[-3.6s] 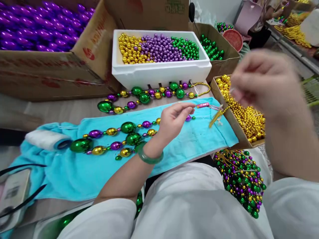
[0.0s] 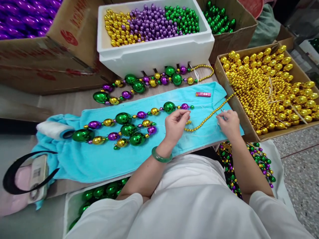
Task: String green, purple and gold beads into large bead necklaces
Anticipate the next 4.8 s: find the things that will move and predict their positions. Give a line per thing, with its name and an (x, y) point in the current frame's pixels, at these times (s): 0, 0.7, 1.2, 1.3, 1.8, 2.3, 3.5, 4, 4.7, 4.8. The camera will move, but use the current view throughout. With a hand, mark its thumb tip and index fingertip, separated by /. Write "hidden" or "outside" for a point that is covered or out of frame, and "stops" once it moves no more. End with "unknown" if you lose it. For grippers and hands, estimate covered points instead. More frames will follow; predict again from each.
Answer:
strand of small gold beads: (210, 116) (209, 116) (206, 117) (206, 117) (203, 119) (199, 124) (196, 121) (194, 123) (189, 135) (190, 134)
left hand: (190, 113)/(190, 113) (188, 114)/(188, 114) (184, 111)/(185, 110) (185, 114)/(187, 114) (181, 124)/(183, 125) (185, 135)/(186, 135) (167, 123)/(170, 121) (167, 124)/(169, 124) (175, 128)/(178, 128) (176, 128)/(177, 128)
right hand: (219, 117)/(218, 119) (215, 126)/(216, 127) (233, 153)/(231, 154) (227, 149)/(225, 150) (182, 132)/(182, 131) (215, 121)/(216, 121) (170, 128)/(174, 132) (168, 129)/(170, 130) (182, 118)/(182, 122) (184, 117)/(184, 121)

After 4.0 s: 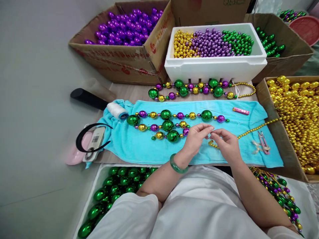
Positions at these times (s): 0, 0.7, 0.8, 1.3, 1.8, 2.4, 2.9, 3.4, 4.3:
strand of small gold beads: (243, 135) (233, 146) (234, 145) (245, 134) (249, 131) (246, 133) (247, 133) (251, 131) (234, 139)
left hand: (214, 129)/(213, 130) (220, 135)/(220, 135) (220, 135)/(219, 135) (218, 131)/(219, 132) (223, 136)/(221, 138) (217, 130)/(218, 132) (218, 128)/(217, 132) (219, 133)/(217, 137) (193, 138)/(191, 138)
right hand: (213, 134)/(212, 135) (229, 127)/(228, 131) (232, 127)/(230, 130) (220, 135)/(216, 135) (221, 132)/(221, 133) (218, 130)/(218, 132) (219, 133)/(217, 130) unknown

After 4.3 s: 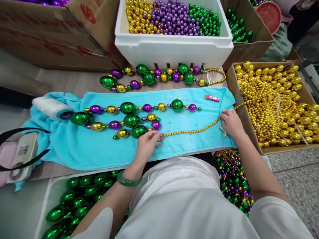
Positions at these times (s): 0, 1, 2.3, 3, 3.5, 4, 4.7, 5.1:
strand of small gold beads: (205, 128) (195, 127) (295, 88) (226, 121) (228, 123) (229, 125) (218, 112) (219, 114)
left hand: (162, 133)/(162, 133) (233, 121)/(228, 127) (272, 106)/(269, 114) (228, 118)/(217, 128) (187, 143)/(189, 143) (193, 129)/(196, 120) (195, 120)/(200, 129) (193, 124)/(196, 129)
right hand: (222, 118)/(218, 117) (227, 122)/(221, 115) outside (221, 121)/(218, 119) unknown

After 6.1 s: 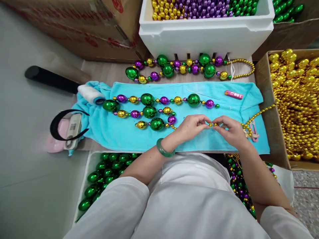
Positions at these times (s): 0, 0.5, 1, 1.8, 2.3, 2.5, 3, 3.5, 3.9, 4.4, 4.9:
strand of small gold beads: (242, 125) (242, 124) (244, 125) (243, 125) (243, 126) (243, 125) (240, 124) (242, 126) (240, 123) (238, 126) (225, 128)
left hand: (209, 127)/(211, 124) (208, 124)/(209, 125) (205, 121)/(205, 122) (209, 123)/(209, 126) (209, 122)/(210, 121) (205, 120)/(209, 120) (194, 118)/(197, 118) (212, 128)/(214, 132) (201, 123)/(202, 129) (208, 128)/(211, 123) (209, 121)/(212, 120)
right hand: (213, 127)/(212, 124) (213, 128)/(211, 122) (218, 126)/(215, 125) (212, 127)/(212, 126) (217, 127)/(214, 131) (217, 127)/(215, 129) (217, 128)/(215, 125) (214, 129)/(211, 126) (224, 123)/(223, 123) (214, 130)/(210, 121) (226, 129)/(223, 127)

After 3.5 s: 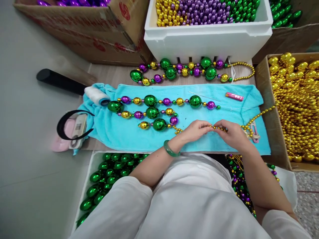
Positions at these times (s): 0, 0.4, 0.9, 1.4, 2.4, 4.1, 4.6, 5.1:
strand of small gold beads: (243, 127) (241, 124) (239, 126) (227, 129) (245, 123) hidden (245, 129) (260, 115)
left hand: (214, 129)/(215, 132) (203, 124)/(204, 129) (210, 128)/(212, 124) (210, 122)/(214, 121) (230, 129)/(233, 130) (245, 131)/(243, 137) (191, 115)/(195, 116) (254, 124)/(258, 123)
right hand: (215, 129)/(213, 127) (226, 124)/(225, 123) (216, 131)/(212, 121) (228, 130)/(224, 128) (226, 132)/(224, 124) unknown

